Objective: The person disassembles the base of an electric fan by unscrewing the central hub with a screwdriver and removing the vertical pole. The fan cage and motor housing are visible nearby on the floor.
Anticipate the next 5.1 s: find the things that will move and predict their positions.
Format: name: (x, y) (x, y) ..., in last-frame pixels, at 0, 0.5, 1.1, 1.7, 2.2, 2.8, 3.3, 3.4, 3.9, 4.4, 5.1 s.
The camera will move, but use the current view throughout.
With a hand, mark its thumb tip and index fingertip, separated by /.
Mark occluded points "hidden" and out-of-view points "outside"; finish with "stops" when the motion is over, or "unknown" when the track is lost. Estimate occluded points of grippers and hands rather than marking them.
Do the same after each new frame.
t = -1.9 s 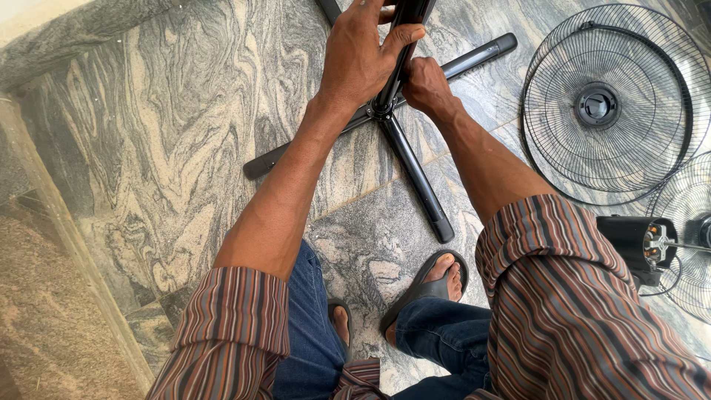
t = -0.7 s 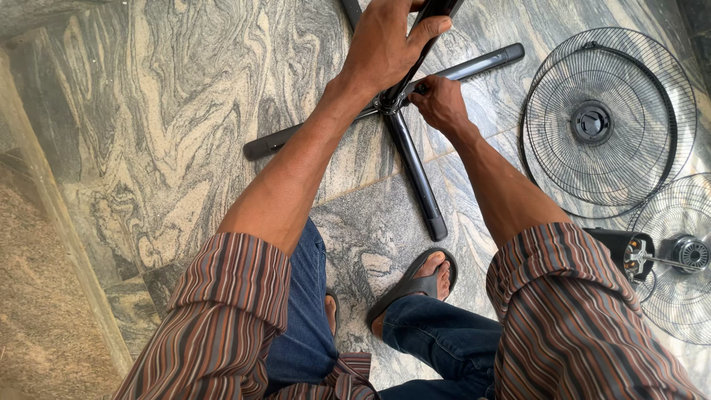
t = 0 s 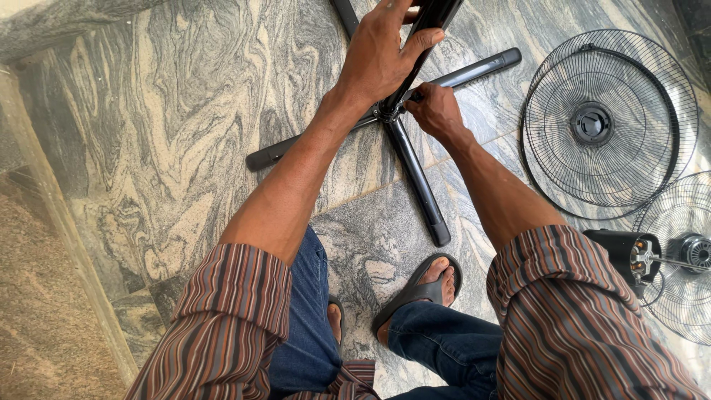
black fan stand with pole and cross base: (392, 102) (393, 103) (391, 103) (390, 105) (385, 104) (381, 103) (370, 113) (367, 112) (363, 112) stops
small black screwdriver: (414, 97) (413, 107) (413, 97) (413, 99) (407, 100) (402, 101) (389, 103) (385, 101) (383, 99) stops
left hand: (438, 38)/outside (442, 37)/outside (440, 37)/outside (438, 35)/outside (439, 34)/(427, 1) (432, 26)/(416, 20) (414, 19)/(391, 24) (409, 20)/(384, 29) (409, 31)/(384, 5) stops
right hand: (406, 103)/(413, 103) (417, 108)/(405, 104) (409, 93)/(412, 96) (416, 97)/(412, 93) (407, 97)/(412, 94) (401, 91)/(411, 96) (396, 97)/(390, 89) (396, 101)/(385, 92) (385, 88)/(387, 89) (400, 90)/(391, 80) (387, 91)/(386, 81)

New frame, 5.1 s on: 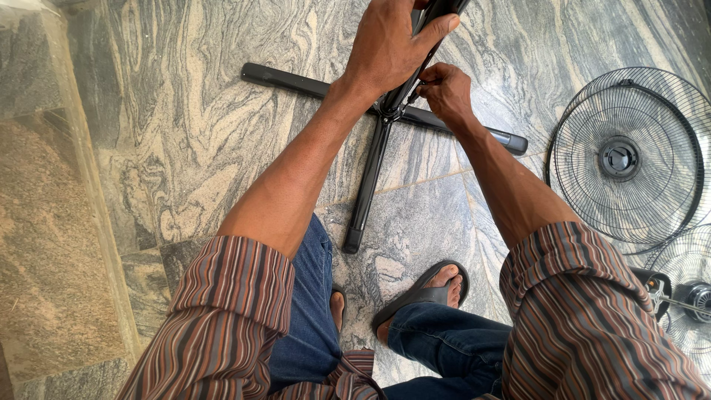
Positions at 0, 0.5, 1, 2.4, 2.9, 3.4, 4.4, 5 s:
small black screwdriver: (417, 92) (416, 88) (416, 93) (416, 96) (409, 104) (408, 101) (398, 108) (400, 103)
right hand: (419, 89)/(420, 79) (421, 86)/(419, 73) (417, 91)/(416, 83) (423, 92)/(426, 85) (405, 107)/(411, 101) (406, 106)/(412, 101) (392, 109)/(393, 110) (395, 109)/(398, 105)

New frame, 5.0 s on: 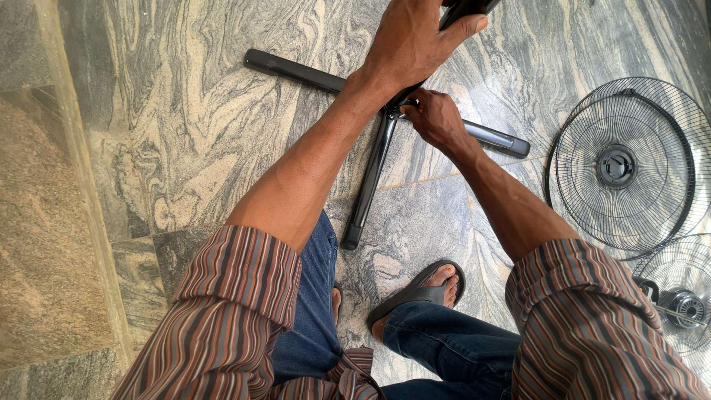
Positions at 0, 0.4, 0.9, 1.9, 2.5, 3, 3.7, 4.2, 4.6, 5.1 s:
left hand: (480, 29)/outside (481, 32)/outside (482, 31)/(463, 7) (480, 30)/(457, 12) (479, 31)/(459, 3) stops
right hand: (404, 109)/(408, 105) (404, 107)/(412, 107) (410, 109)/(399, 113) (412, 104)/(409, 104) (407, 105)/(406, 103) (398, 107)/(398, 111) (404, 110)/(398, 116) (399, 109)/(398, 102) (404, 103)/(410, 104) (399, 112)/(392, 116)

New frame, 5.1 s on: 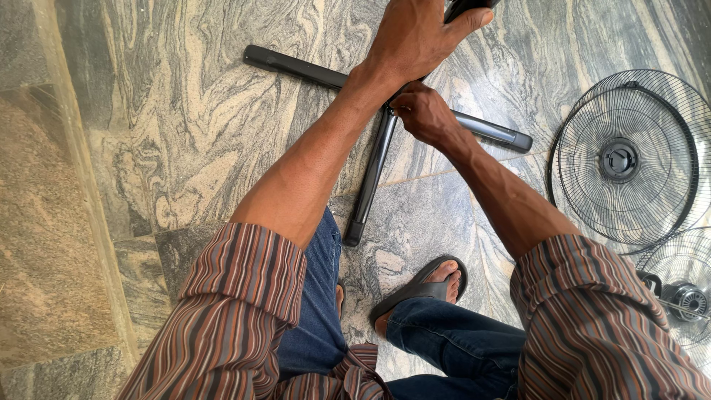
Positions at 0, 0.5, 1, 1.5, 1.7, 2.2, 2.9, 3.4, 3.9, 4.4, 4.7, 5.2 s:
small black screwdriver: (402, 107) (405, 101) (408, 102) (405, 109) (404, 106) (407, 103) (408, 103) (413, 102) (407, 109) (410, 103) (414, 107) (432, 90)
left hand: (485, 22)/outside (489, 22)/outside (491, 25)/outside (492, 20)/(473, 7) (492, 21)/(475, 6) (491, 25)/outside (495, 24)/outside (492, 25)/outside (493, 25)/outside (492, 23)/(476, 4) (491, 23)/(473, 3) (484, 17)/(466, 7)
right hand: (401, 106)/(394, 110) (410, 104)/(397, 94) (403, 103)/(405, 102) (402, 112)/(400, 111) (408, 108)/(400, 103) (409, 104)/(402, 101) (408, 110)/(406, 100) (406, 102)/(409, 105) (410, 114)/(402, 112) (414, 109)/(412, 98) (425, 111)/(414, 100) (444, 91)/(441, 85)

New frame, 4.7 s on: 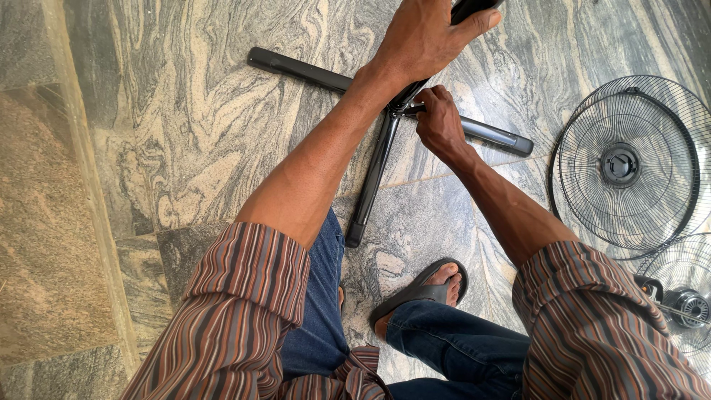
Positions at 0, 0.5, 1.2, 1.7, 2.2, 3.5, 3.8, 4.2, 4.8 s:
small black screwdriver: (416, 109) (434, 93) (440, 91) (438, 91) (418, 98) (416, 101) (414, 102) stops
left hand: (492, 25)/(475, 5) (485, 20)/(467, 10) (472, 16)/(454, 14) unknown
right hand: (427, 113)/(415, 102) (445, 93)/(442, 87) (448, 84)/(447, 83) (447, 84)/(445, 82) (430, 101)/(420, 91) (418, 98)/(417, 93) (418, 99)/(416, 103) (425, 110)/(410, 102) (409, 98)/(416, 93)

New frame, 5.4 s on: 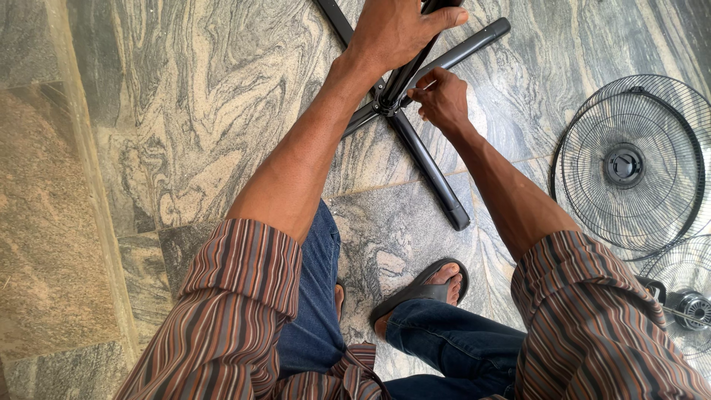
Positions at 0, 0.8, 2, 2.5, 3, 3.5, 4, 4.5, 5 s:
left hand: (463, 21)/(443, 10) (461, 21)/(440, 6) (460, 22)/outside stops

